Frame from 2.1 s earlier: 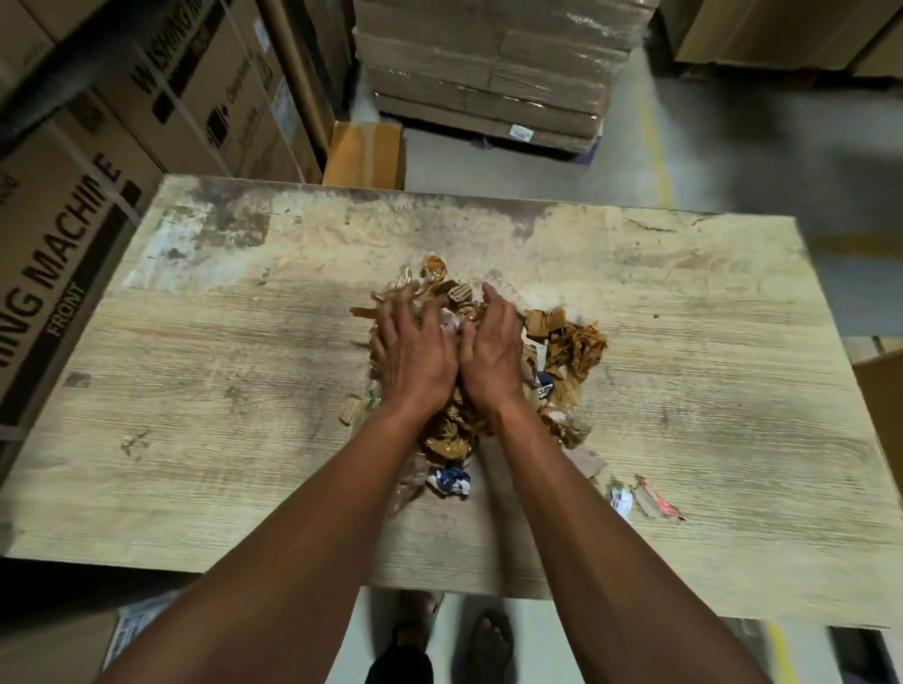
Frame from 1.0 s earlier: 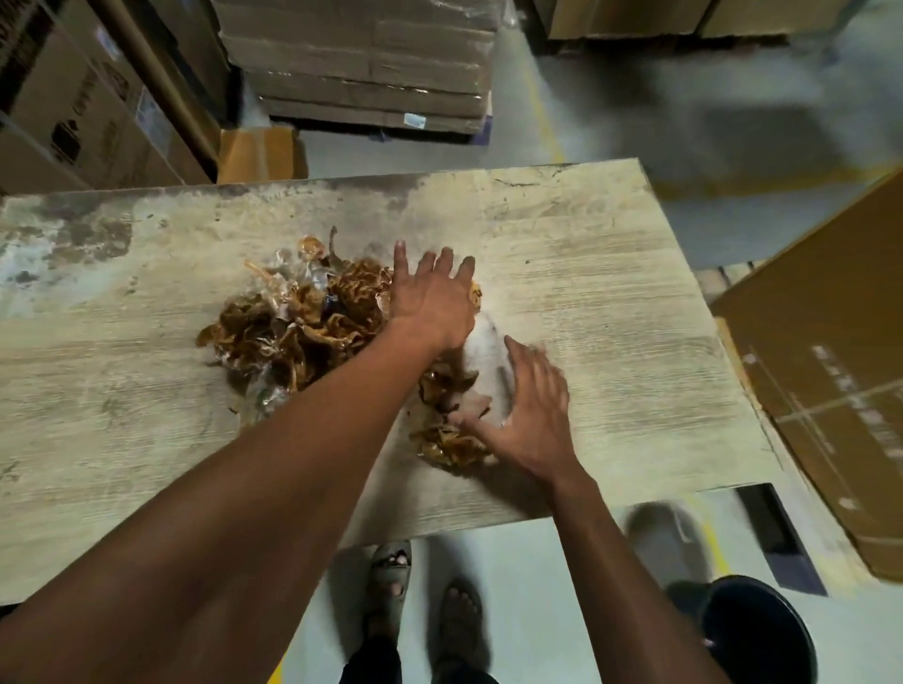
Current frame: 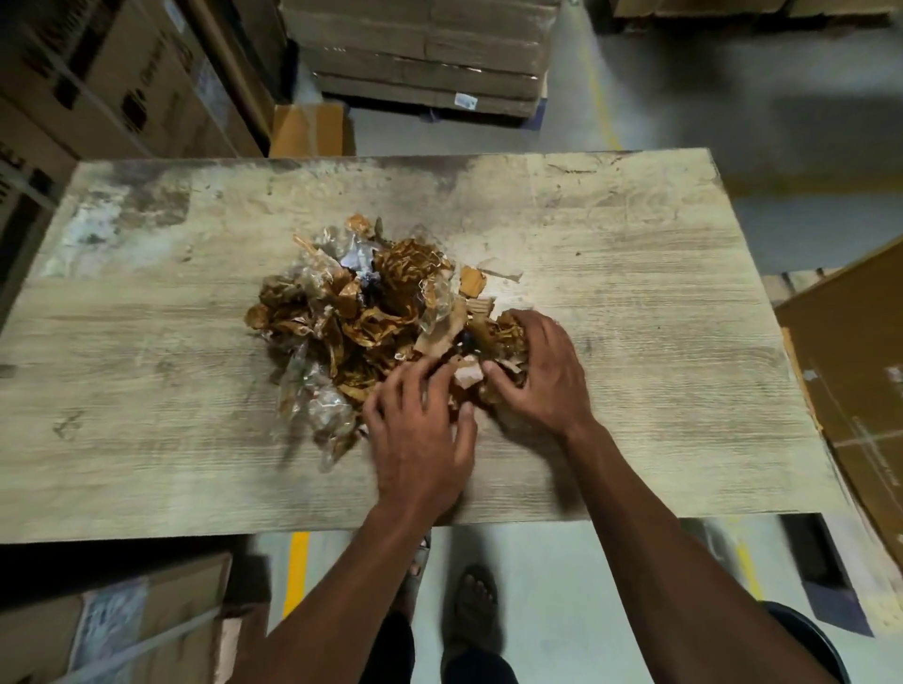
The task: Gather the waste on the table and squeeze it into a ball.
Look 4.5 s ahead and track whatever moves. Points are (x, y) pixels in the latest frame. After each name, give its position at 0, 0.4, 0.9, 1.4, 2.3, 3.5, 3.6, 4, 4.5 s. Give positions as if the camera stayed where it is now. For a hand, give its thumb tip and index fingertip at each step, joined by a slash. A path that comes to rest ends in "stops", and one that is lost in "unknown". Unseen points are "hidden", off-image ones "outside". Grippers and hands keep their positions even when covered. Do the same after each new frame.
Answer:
left hand: (465, 406)/(446, 368) (503, 402)/(468, 371) (507, 400)/(467, 375) (549, 392)/(505, 328) (561, 389)/(523, 338) (550, 378)/(512, 346) (546, 378)/(509, 339) (548, 384)/(504, 327) (535, 358)/(504, 330)
right hand: (487, 358)/(514, 313) (498, 293)/(510, 255) (507, 294)/(491, 294) (574, 328)/(572, 301) (507, 267)/(497, 283) (493, 316)/(502, 303) (501, 320)/(505, 274) (537, 334)/(530, 313) (557, 350)/(542, 324)

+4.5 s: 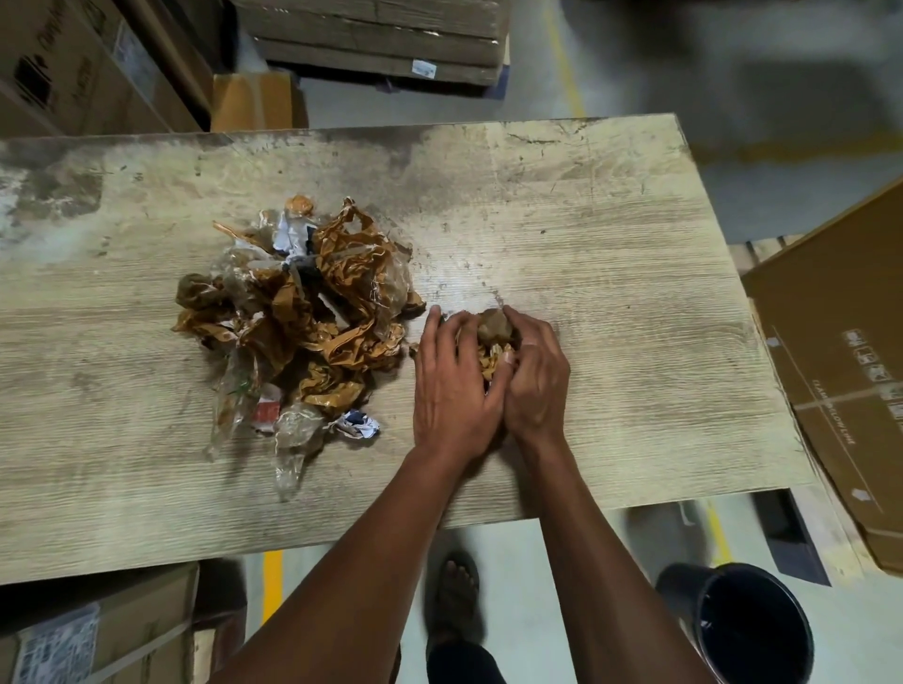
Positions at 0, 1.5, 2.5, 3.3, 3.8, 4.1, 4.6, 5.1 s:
pile of crumpled brown tape and plastic scraps: (303, 322) (308, 342) (317, 332) (286, 323) (306, 329) (306, 329) (303, 325) (299, 325)
left hand: (502, 348)/(469, 318) (283, 236)/(290, 233) (297, 243)/(290, 225) (355, 273)/(354, 237) (480, 407)/(483, 388) (440, 418)/(453, 400) (355, 477)/(337, 477) (329, 465)/(316, 459)
right hand: (526, 338)/(509, 310) (307, 224)/(299, 223) (330, 236)/(321, 197) (454, 243)/(435, 206) (524, 336)/(512, 314) (490, 368)/(465, 343) (374, 469)/(396, 424) (373, 437)/(400, 397)

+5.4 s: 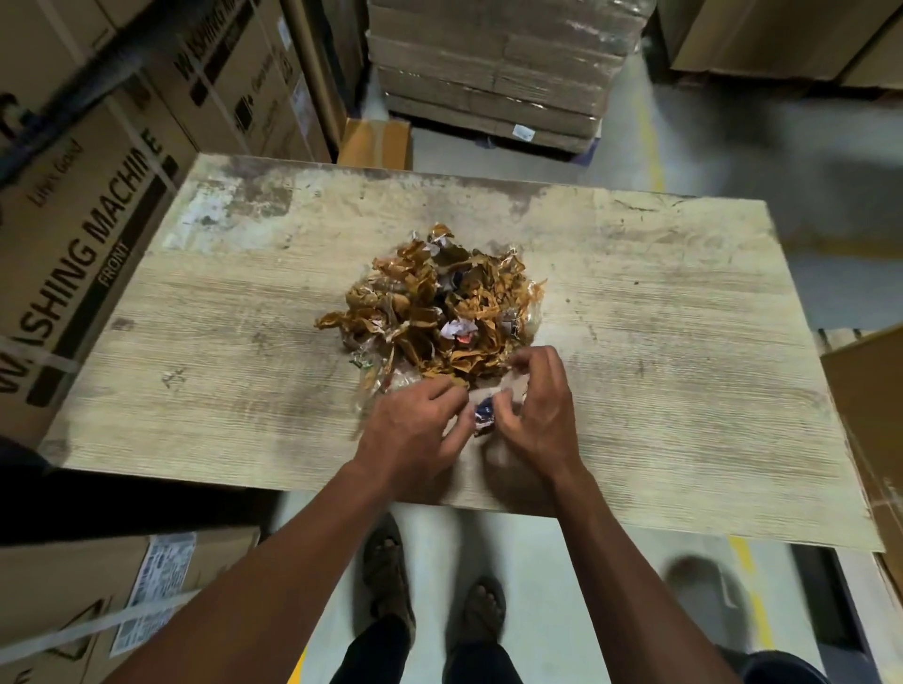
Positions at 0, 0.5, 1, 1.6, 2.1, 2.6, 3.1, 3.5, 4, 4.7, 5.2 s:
pile of crumpled brown tape and plastic scraps: (435, 313) (441, 329) (431, 320) (429, 318) (423, 350) (430, 360) stops
wad of brown tape and cardboard scraps: hidden hidden hidden hidden (422, 250) (422, 240) (447, 241) (451, 229) (472, 212) (478, 200) (531, 203)
left hand: (469, 401)/(457, 405) (440, 248)/(405, 222) (472, 261)/(434, 248) (420, 241)/(425, 252) (390, 221)/(394, 228) (377, 215)/(385, 222) (419, 223)/(427, 228) (430, 185)/(453, 205) (478, 200)/(480, 195) (522, 189)/(496, 197) (549, 201)/(550, 199)
right hand: (505, 386)/(513, 361) (484, 269)/(500, 250) (492, 243)/(456, 240) (463, 268)/(470, 239) (430, 300)/(489, 231) (472, 294)/(472, 241) (501, 206)/(455, 219) (464, 216)/(465, 203) (507, 173)/(491, 189) (524, 210)/(502, 219) (572, 185)/(541, 190)

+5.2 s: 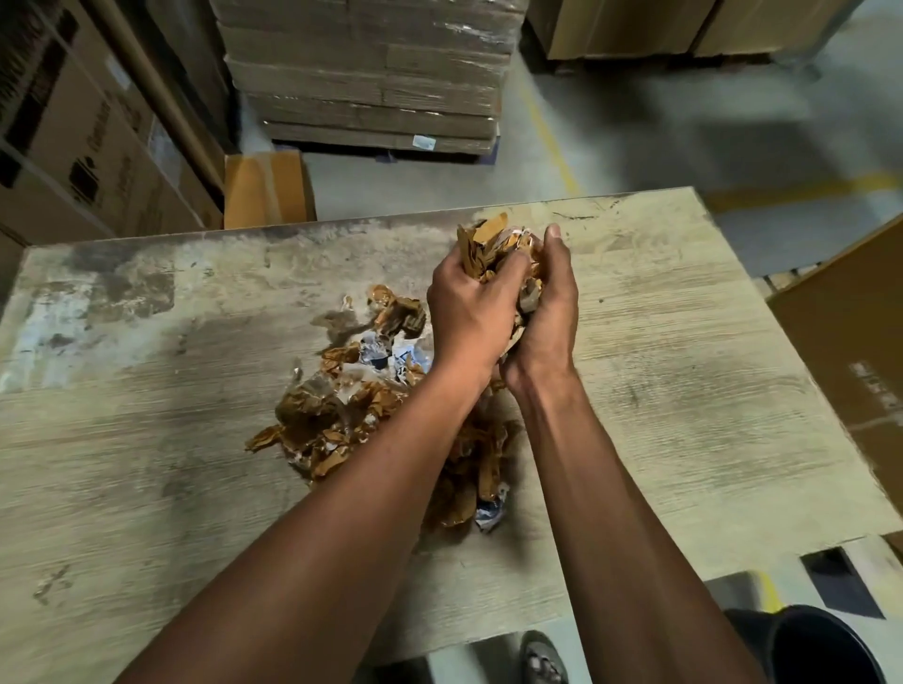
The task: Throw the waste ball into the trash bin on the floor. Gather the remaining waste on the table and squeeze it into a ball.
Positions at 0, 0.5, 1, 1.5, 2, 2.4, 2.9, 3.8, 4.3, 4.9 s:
wad of brown tape and cardboard scraps: (504, 268) (722, 316) outside outside outside outside (849, 677) (809, 671) stops
left hand: (516, 255)/(515, 251) (764, 314)/(738, 304) outside outside outside (889, 681)/(888, 676) outside/(870, 661) outside outside (626, 413)/(639, 391)
right hand: (541, 232)/(498, 238) (742, 307)/(715, 300) outside outside outside outside outside/(863, 678) outside outside (658, 427)/(657, 391)

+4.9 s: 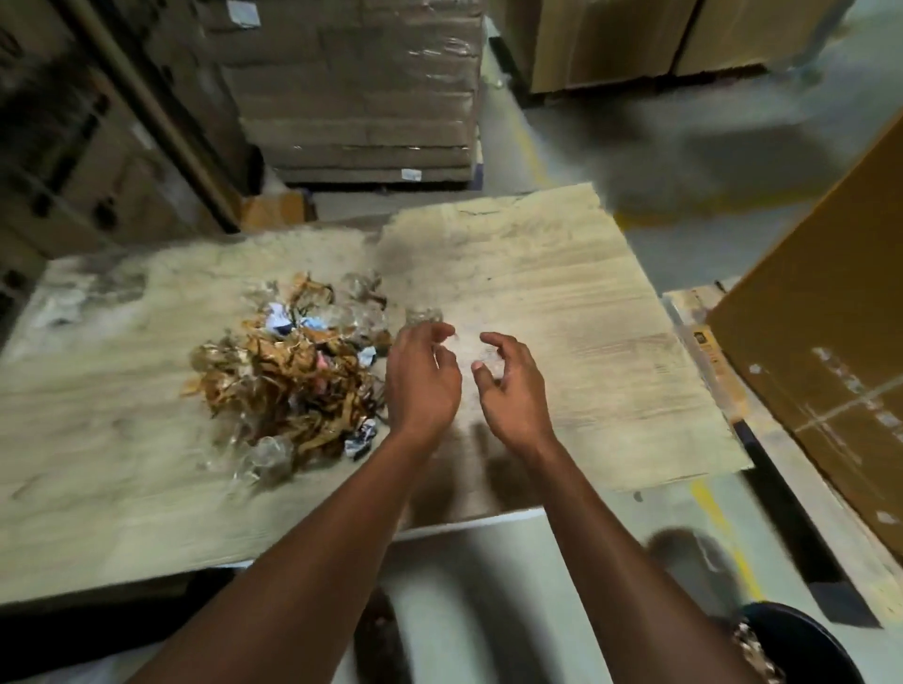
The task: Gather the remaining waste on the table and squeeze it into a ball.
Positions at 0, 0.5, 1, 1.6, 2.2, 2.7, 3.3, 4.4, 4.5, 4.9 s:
pile of crumpled brown tape and plastic scraps: (289, 384) (298, 385) (349, 407) (346, 409) (334, 406) (316, 407) (304, 394) (278, 398) (271, 395) (255, 387)
left hand: (439, 349)/(451, 331) (353, 317)/(338, 303) (288, 261)/(295, 261) (317, 285)/(332, 279) (309, 276)/(323, 271) (316, 295)/(309, 286) (332, 288)/(335, 284) (287, 279)/(278, 269) (286, 269)/(275, 259) (292, 272)/(285, 265)
right hand: (478, 364)/(481, 335) (373, 319)/(409, 299) (349, 323)/(397, 280) (340, 312)/(350, 264) (325, 303)/(343, 281) (322, 301)/(334, 290) (363, 278)/(355, 274) (333, 349)/(324, 314) (342, 342)/(330, 300) (329, 292)/(323, 289)

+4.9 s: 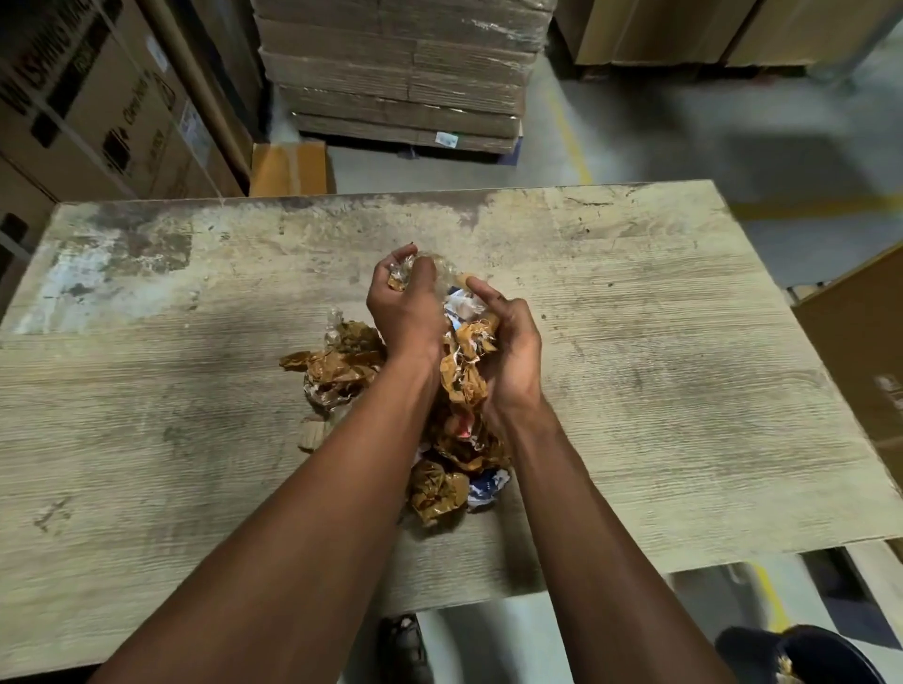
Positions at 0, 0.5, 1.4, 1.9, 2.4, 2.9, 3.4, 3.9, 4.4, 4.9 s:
wad of clear plastic and brown tape: (454, 313) (470, 294) (488, 312) (482, 307) (463, 307) (503, 331) (525, 314) (530, 325) (553, 309) (669, 307)
left hand: (426, 264)/(417, 254) (462, 267)/(463, 255) (496, 318)/(471, 280) (467, 270)/(443, 261) (441, 266)/(416, 257) (484, 306)/(470, 277) (571, 302)/(522, 286) (523, 297)/(509, 278) (558, 271)/(552, 256) (668, 275)/(670, 256)
right hand: (487, 299)/(461, 289) (505, 273)/(480, 309) (524, 277)/(493, 272) (467, 385)/(509, 298) (486, 360)/(489, 310) (553, 317)/(538, 297) (531, 294)/(517, 296) (596, 281)/(583, 277) (576, 293)/(595, 265) (735, 251)/(671, 256)

